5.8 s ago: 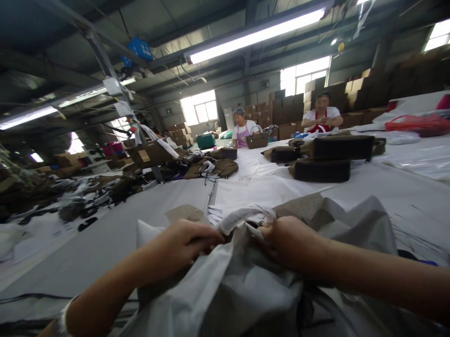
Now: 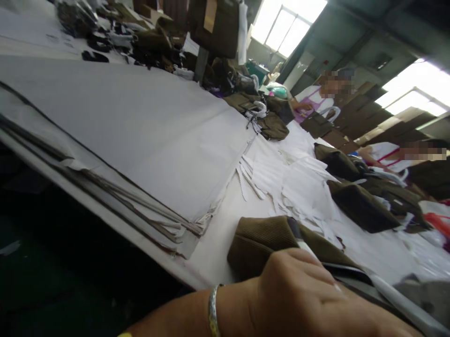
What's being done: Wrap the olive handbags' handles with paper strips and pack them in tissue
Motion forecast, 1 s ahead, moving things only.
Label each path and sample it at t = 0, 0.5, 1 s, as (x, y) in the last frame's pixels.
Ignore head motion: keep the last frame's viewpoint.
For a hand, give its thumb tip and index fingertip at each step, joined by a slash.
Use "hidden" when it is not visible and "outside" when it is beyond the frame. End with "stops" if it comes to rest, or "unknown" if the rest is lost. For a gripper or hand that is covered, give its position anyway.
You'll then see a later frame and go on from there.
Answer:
olive handbag with wrapped handles: (309, 271) (370, 313) outside
left hand: (392, 334)/(349, 331) (345, 312)/(378, 312) outside

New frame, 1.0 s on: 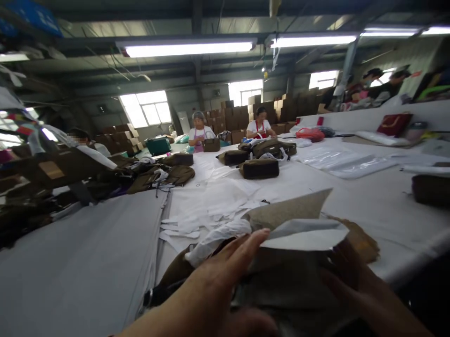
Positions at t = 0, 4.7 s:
left hand: (270, 329)/(266, 236) (248, 241)/(251, 233)

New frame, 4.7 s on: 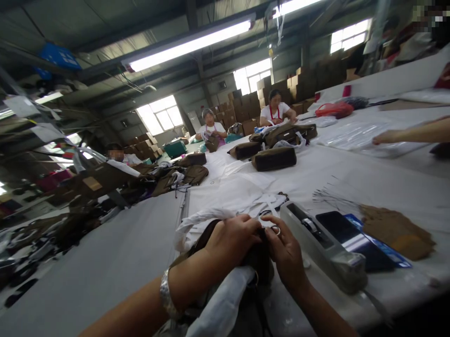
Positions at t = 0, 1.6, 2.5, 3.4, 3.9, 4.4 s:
olive handbag with wrapped handles: (225, 271) (226, 270) (200, 292) (204, 287) (189, 278) (174, 270)
left hand: (257, 239)/(260, 231) (153, 303)/(151, 275) (165, 270)/(176, 272) (160, 236)/(172, 243) unknown

